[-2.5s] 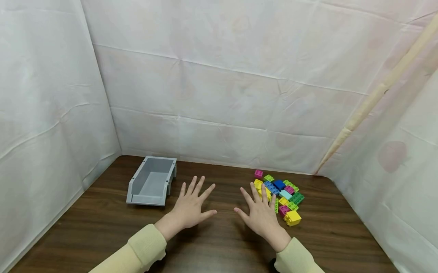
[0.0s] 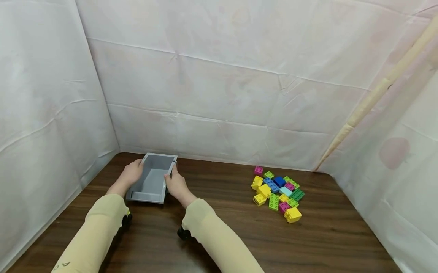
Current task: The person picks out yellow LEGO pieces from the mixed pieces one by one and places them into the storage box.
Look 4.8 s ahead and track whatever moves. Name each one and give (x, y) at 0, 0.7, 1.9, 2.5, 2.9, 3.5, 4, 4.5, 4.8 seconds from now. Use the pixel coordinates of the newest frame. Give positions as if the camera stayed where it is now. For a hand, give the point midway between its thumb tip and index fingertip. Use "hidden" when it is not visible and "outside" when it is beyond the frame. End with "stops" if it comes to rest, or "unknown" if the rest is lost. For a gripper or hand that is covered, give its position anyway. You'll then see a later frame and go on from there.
gray plastic storage bin: hidden (153, 179) (165, 182) (174, 186) (181, 187) (190, 189) (196, 190) (205, 192) (210, 193)

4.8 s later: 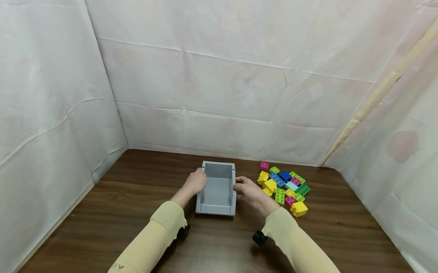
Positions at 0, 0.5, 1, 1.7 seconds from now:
gray plastic storage bin: (217, 188) (222, 191) (226, 192) (227, 192)
left hand: (200, 171) (208, 178) (211, 182) (212, 180)
right hand: (231, 184) (237, 186) (241, 187) (246, 182)

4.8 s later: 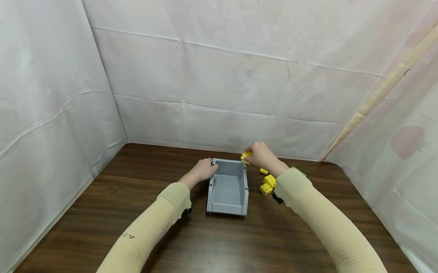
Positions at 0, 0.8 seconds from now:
small yellow LEGO brick: (246, 157) (224, 166)
right hand: (244, 156) (222, 166)

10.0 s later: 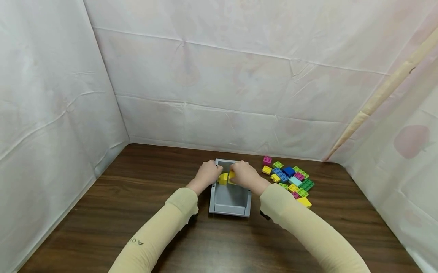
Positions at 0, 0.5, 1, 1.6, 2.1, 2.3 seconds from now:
right hand: (229, 178) (229, 179) (228, 179) (229, 175) (233, 169) (237, 166)

